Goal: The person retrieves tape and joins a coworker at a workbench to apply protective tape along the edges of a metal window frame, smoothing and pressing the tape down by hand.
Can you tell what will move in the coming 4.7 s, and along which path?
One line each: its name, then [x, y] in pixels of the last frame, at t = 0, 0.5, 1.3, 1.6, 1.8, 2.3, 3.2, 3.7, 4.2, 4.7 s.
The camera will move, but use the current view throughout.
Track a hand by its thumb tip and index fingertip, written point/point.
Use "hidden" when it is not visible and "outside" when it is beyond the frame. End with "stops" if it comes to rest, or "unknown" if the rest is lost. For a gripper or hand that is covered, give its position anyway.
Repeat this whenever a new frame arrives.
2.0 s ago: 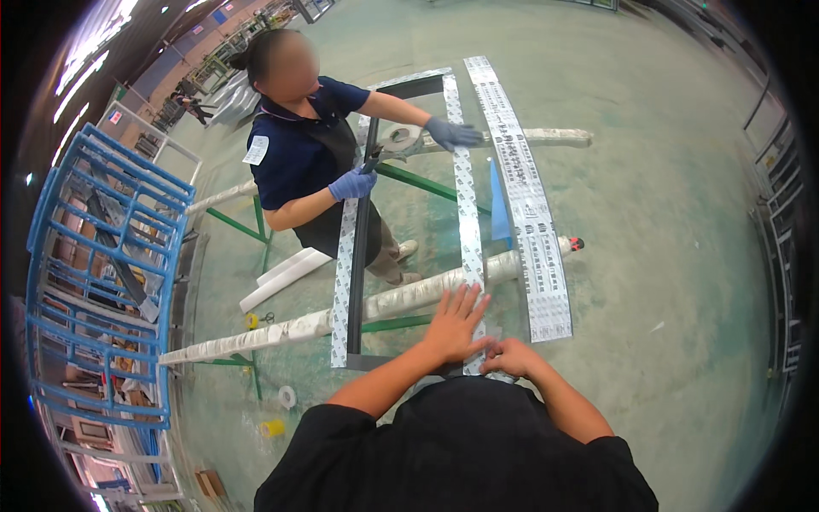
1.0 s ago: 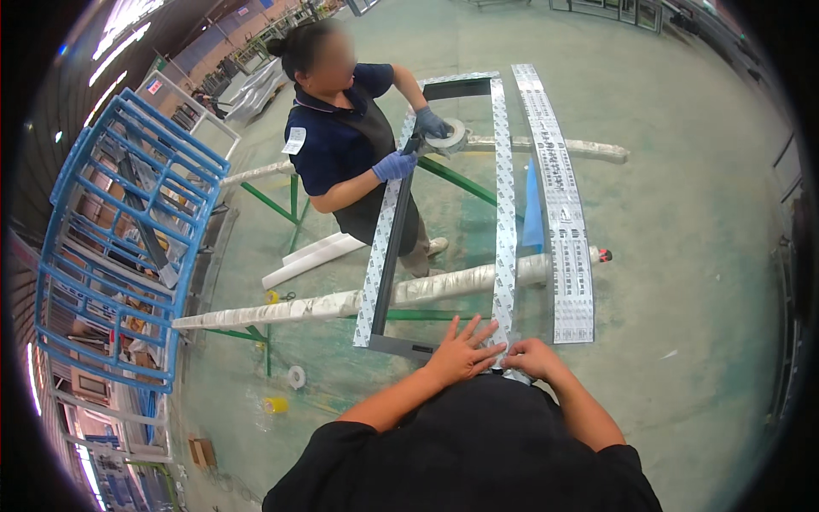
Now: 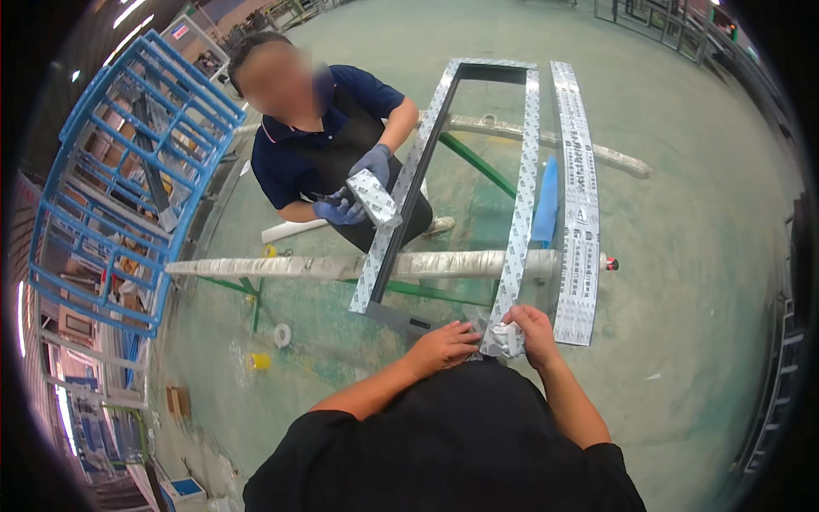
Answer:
crumpled wad of tape: [504, 339] [489, 350] [497, 349] [428, 359] [427, 360] [504, 363] [497, 326] [493, 325] [496, 328] [491, 323]
strip of printed protective tape: hidden hidden [336, 295] [341, 320] [354, 327] [409, 333] [405, 319] [405, 312] stops
left hand: [465, 357]/[475, 349] [372, 295]/[389, 287] [344, 304]/[351, 317] [360, 336]/[365, 351] [397, 362]/[404, 376] [473, 368]/[484, 378] [473, 338]/[480, 342] [474, 339]/[479, 341] [460, 335]/[466, 342] [461, 333]/[466, 342]
right hand: [515, 308]/[507, 320] [485, 327]/[488, 331] [491, 328]/[492, 331] [409, 337]/[404, 337] [400, 346]/[401, 353] [476, 356]/[482, 359] [471, 330]/[473, 321] stops

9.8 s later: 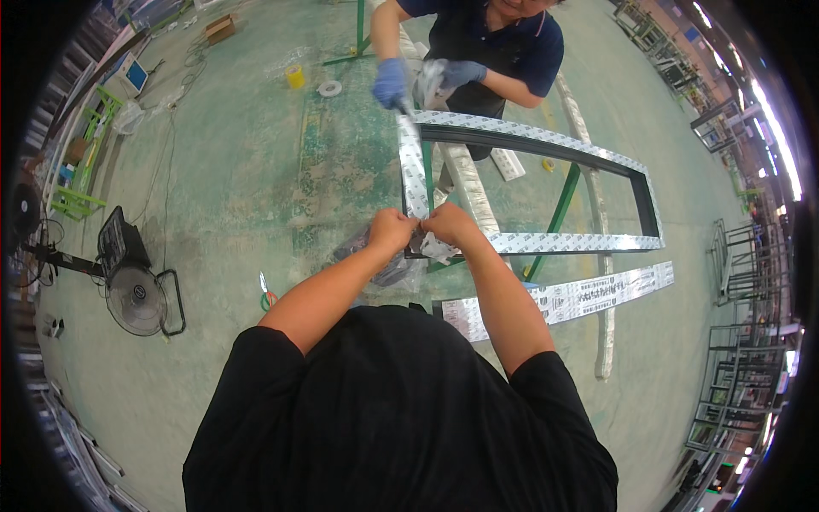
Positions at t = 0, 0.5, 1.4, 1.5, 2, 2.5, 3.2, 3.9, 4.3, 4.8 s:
crumpled wad of tape: [438, 250] [437, 249] [438, 247] [438, 247] [437, 248] [437, 250] [456, 313] [452, 308] [459, 319] [469, 315]
left hand: [416, 218]/[406, 227] [416, 219]/[407, 229] [418, 220]/[410, 226] [418, 221]/[410, 226] [420, 221]/[409, 230] [411, 225]/[392, 237] [415, 259]/[421, 215] [448, 181]/[429, 154] [457, 217]/[447, 187] [452, 215]/[443, 194]
right hand: [423, 226]/[432, 228] [421, 226]/[432, 230] [425, 228]/[433, 228] [424, 228]/[432, 228] [424, 228]/[432, 227] [416, 228]/[435, 227] [468, 289]/[470, 296] [469, 292]/[470, 292] [477, 301]/[477, 304] [487, 297]/[486, 301]

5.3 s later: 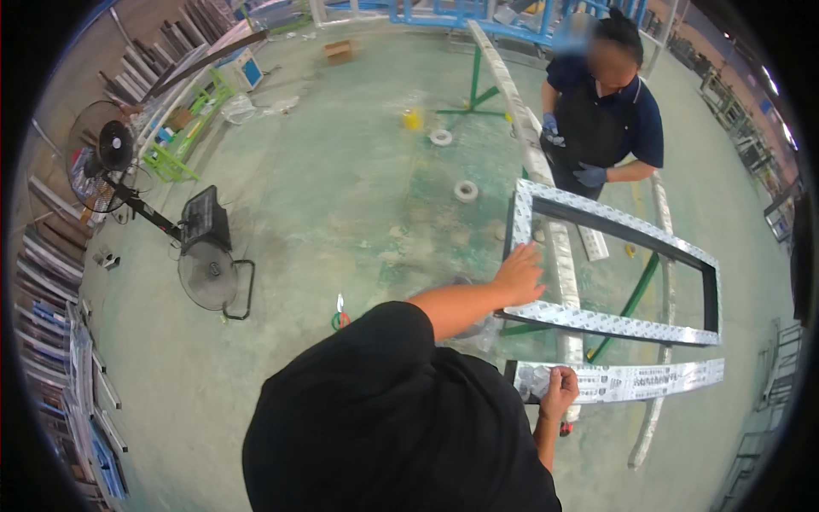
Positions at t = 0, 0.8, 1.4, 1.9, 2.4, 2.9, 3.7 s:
crumpled wad of tape: [535, 381] [521, 375] [523, 381] [522, 379] [522, 381] [531, 378] [562, 392]
left hand: [542, 288]/[539, 273] [528, 279]/[527, 265] [528, 277]/[528, 264] [524, 273]/[524, 261] [525, 277]/[522, 267] [520, 292]/[525, 280] [504, 301]/[515, 290]
right hand: [555, 369]/[553, 372] [539, 365]/[540, 365] [537, 364]/[539, 365] [533, 363]/[535, 364] [533, 366]/[536, 366] [555, 369]/[553, 370] [596, 399]/[577, 388]

